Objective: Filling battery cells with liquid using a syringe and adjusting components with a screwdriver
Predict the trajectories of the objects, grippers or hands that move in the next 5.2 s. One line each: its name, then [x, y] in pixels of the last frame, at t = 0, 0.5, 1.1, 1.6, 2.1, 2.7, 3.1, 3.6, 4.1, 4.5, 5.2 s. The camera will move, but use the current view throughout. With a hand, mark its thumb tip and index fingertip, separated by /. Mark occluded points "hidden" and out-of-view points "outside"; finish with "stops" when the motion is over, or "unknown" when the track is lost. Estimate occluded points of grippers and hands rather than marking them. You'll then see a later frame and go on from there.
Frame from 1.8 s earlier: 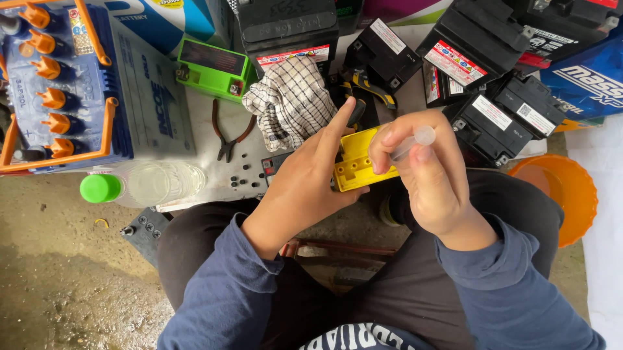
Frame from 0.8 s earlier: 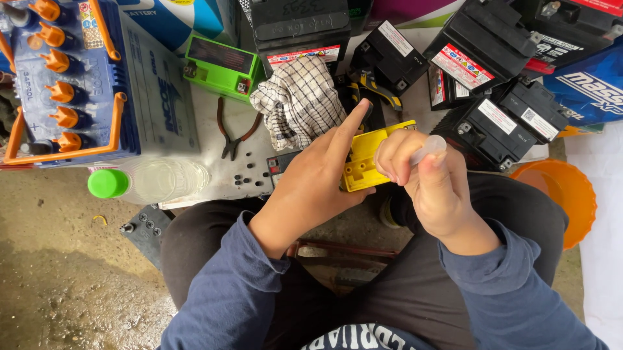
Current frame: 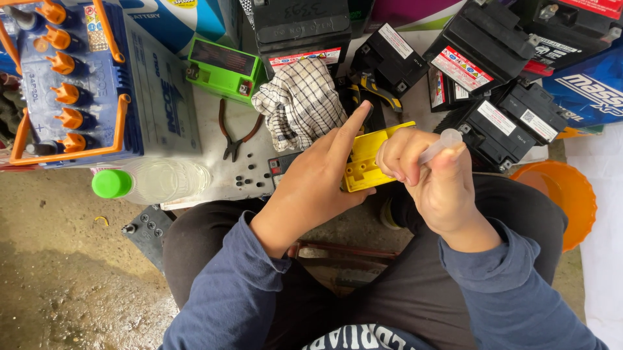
clear plastic syringe: [424, 156] [461, 120] [484, 118] [467, 135] [431, 145] [406, 150] [401, 154] [405, 149] [399, 150] [402, 143] [461, 108]
left hand: [369, 195]/[365, 106] [359, 204]/[348, 107] [351, 194]/[355, 133] [354, 195]/[359, 135] [355, 196]/[359, 135] [351, 191]/[359, 127] [351, 190]/[358, 128] [352, 193]/[358, 128] [353, 193]/[357, 128] [353, 194]/[357, 129] [351, 198]/[356, 134]
right hand: [450, 153]/[413, 185] [454, 129]/[439, 120] [582, 114]/[469, 141] [563, 122]/[456, 162] [517, 126]/[426, 170] [464, 131]/[402, 174] [451, 146]/[396, 181] [457, 119]/[406, 173] [452, 119]/[379, 169] [467, 118]/[386, 158] [448, 113]/[542, 39]

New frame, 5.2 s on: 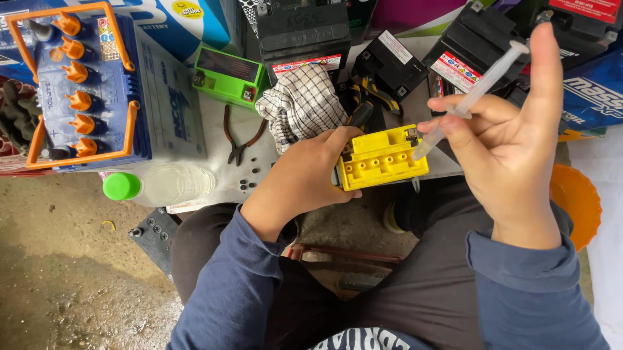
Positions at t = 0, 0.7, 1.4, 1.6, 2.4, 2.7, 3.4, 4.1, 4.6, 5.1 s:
clear plastic syringe: [462, 109] [439, 126] [437, 128] [438, 128] [439, 128] [439, 128] [438, 130] [435, 134] [433, 136] [431, 138]
right hand: [450, 114]/[539, 41] [425, 142]/[475, 88] [434, 145]/[471, 92] [437, 144]/[476, 91] [438, 146]/[480, 93] [438, 144]/[482, 94] [437, 146]/[477, 103] [438, 146]/[474, 108] [438, 149]/[471, 113] [438, 150]/[464, 116]

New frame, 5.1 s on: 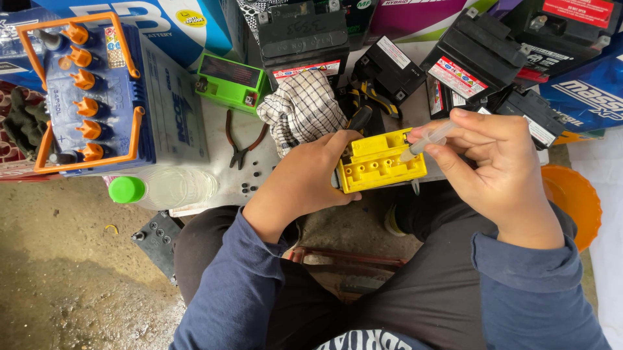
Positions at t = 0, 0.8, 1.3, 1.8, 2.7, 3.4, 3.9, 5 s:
clear plastic syringe: [429, 140] [422, 146] [413, 150] [413, 155] [412, 151] [414, 151] [416, 150] [421, 151]
right hand: [436, 151]/[461, 118] [435, 154]/[450, 131] [422, 161]/[430, 135] [417, 155]/[408, 146] [415, 144]/[412, 143] [419, 143]/[417, 144] [424, 144]/[419, 144] [430, 148]/[417, 144]

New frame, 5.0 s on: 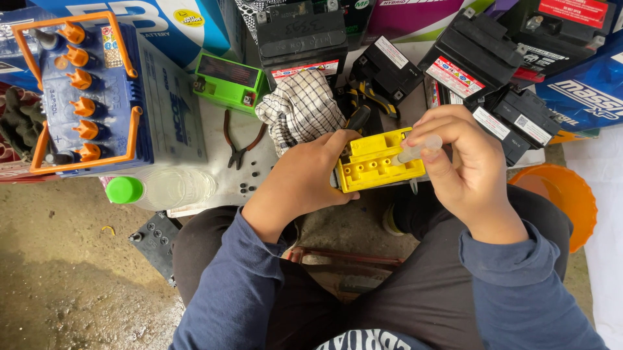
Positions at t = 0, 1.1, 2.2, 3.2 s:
clear plastic syringe: [418, 150] [407, 156] [405, 166] [406, 164]
left hand: [353, 201]/[357, 138] [384, 169]/[400, 143] [391, 173]/[408, 157] [392, 172]/[403, 159]
right hand: [427, 147]/[413, 143] [412, 154]/[397, 149] [406, 161]/[399, 157] [408, 159]/[403, 154]

